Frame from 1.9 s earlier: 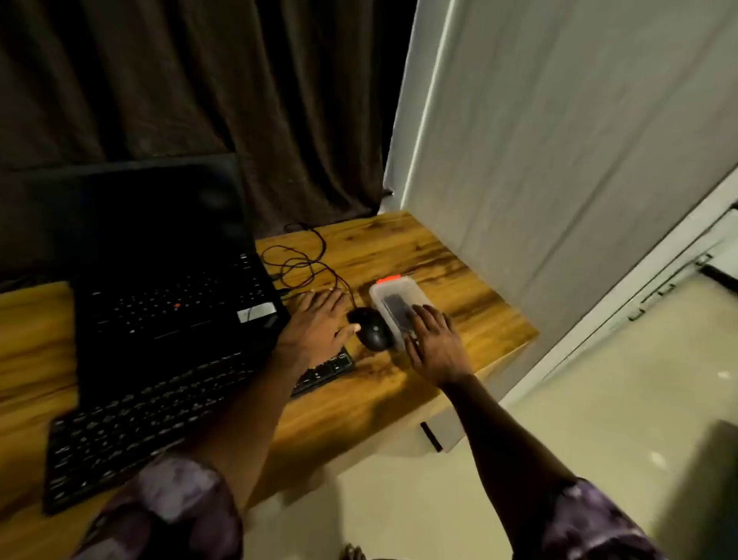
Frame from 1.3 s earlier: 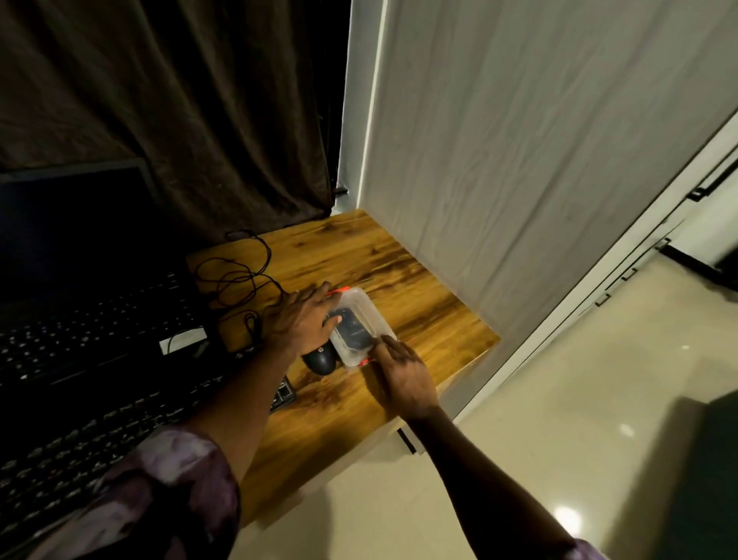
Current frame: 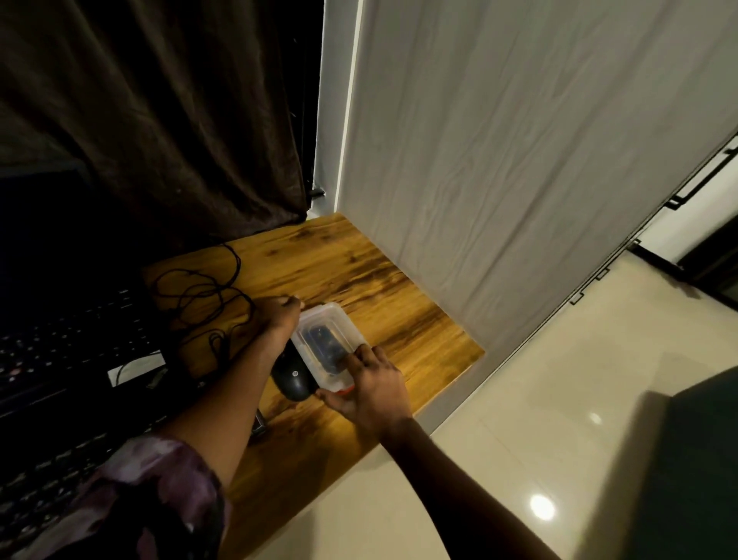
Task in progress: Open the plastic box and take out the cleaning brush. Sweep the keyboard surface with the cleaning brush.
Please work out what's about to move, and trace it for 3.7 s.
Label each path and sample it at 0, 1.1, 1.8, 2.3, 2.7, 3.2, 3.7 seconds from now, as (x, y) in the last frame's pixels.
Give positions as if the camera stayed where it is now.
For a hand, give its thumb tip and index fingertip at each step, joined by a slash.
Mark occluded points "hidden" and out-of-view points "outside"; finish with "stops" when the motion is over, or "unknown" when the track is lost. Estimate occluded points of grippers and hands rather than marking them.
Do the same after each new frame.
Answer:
clear plastic box lid: (329, 344) (359, 320) (378, 334) (371, 329) (382, 329) stops
small black cleaning brush: (326, 348) (326, 348) (331, 357) (339, 348) (305, 318) (200, 352) (68, 448)
left hand: (296, 296)/(301, 307) (286, 290)/(304, 317) (311, 349)/(341, 330) (326, 354)/(342, 329) (298, 339)/(305, 303) (192, 374)/(185, 327) (51, 465)/(46, 421)
right hand: (320, 390)/(340, 360) (385, 328)/(375, 328) (396, 333)/(399, 333) (380, 327)/(378, 319) (305, 317)/(305, 310) (209, 356)/(201, 351) (69, 448)/(59, 449)

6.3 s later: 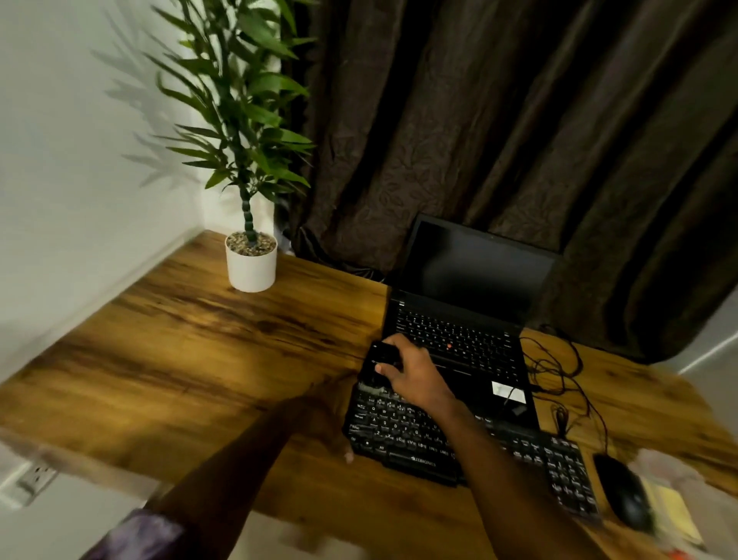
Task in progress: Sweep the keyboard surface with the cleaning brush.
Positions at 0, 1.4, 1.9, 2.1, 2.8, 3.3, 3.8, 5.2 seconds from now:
small black cleaning brush: (379, 366) (400, 370) (398, 370) (414, 375) (418, 373) (438, 380) (452, 385) (450, 385)
right hand: (380, 367)/(380, 349) (402, 372)/(397, 348) (400, 373)/(398, 348) (417, 377)/(414, 352) (415, 374)/(413, 350) (439, 384)/(437, 358) (453, 390)/(450, 365) (455, 392)/(451, 365)

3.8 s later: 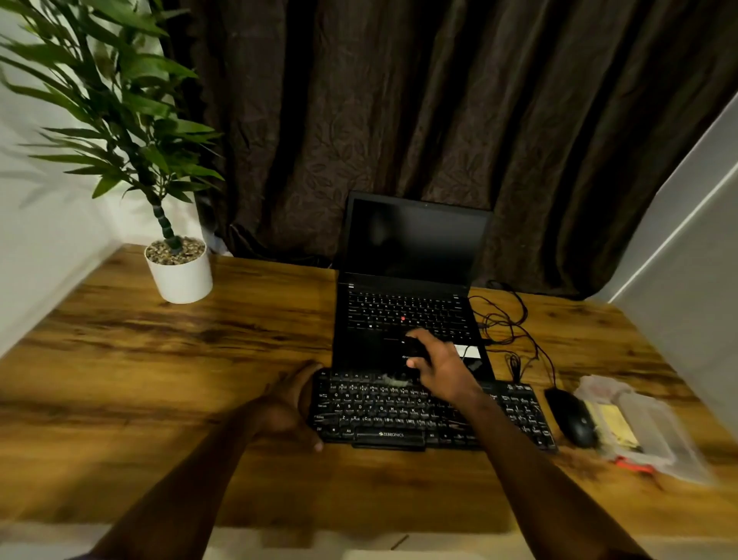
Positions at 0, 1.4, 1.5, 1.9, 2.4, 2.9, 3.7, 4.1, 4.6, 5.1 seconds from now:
small black cleaning brush: (407, 356) (405, 356) (413, 356) (425, 358) (441, 357) (458, 358) (456, 358) (467, 361) (456, 359) (441, 357)
right hand: (409, 361)/(402, 337) (411, 362)/(403, 337) (417, 360)/(409, 336) (428, 362)/(421, 339) (444, 362)/(438, 339) (466, 365)/(458, 342) (461, 364)/(454, 341) (474, 368)/(466, 344) (461, 365)/(454, 341) (445, 363)/(437, 341)

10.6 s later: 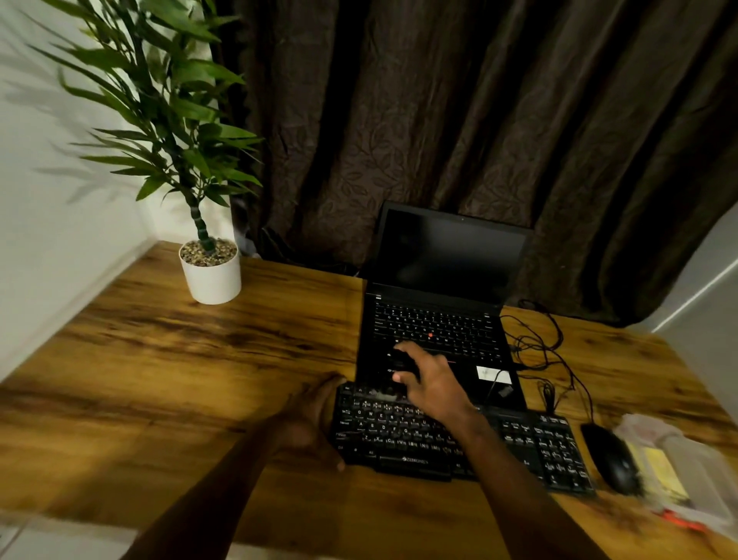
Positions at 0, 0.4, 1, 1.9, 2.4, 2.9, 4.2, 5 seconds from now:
small black cleaning brush: (395, 371) (368, 372) (374, 377) (379, 379) (385, 382) (410, 382) (422, 385) (446, 388)
right hand: (394, 375)/(390, 350) (369, 376)/(365, 350) (375, 381)/(367, 358) (377, 381)/(370, 356) (390, 389)/(381, 361) (409, 386)/(403, 356) (423, 390)/(418, 364) (450, 393)/(444, 364)

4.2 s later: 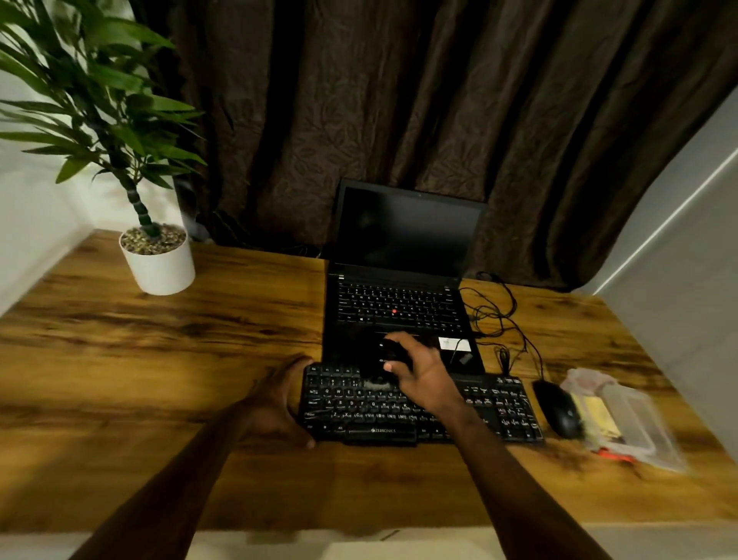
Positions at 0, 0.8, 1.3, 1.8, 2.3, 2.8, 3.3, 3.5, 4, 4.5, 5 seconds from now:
small black cleaning brush: (386, 359) (410, 360) (412, 362) (420, 362) (439, 366) (453, 369) (460, 372) (434, 367) (453, 370) (456, 367) (430, 366)
right hand: (388, 364)/(382, 339) (413, 364)/(407, 337) (418, 366)/(411, 341) (425, 367)/(418, 342) (441, 372)/(436, 346) (456, 375)/(451, 349) (470, 380)/(460, 351) (437, 375)/(430, 348) (460, 377)/(453, 350) (461, 376)/(453, 348) (434, 374)/(425, 345)

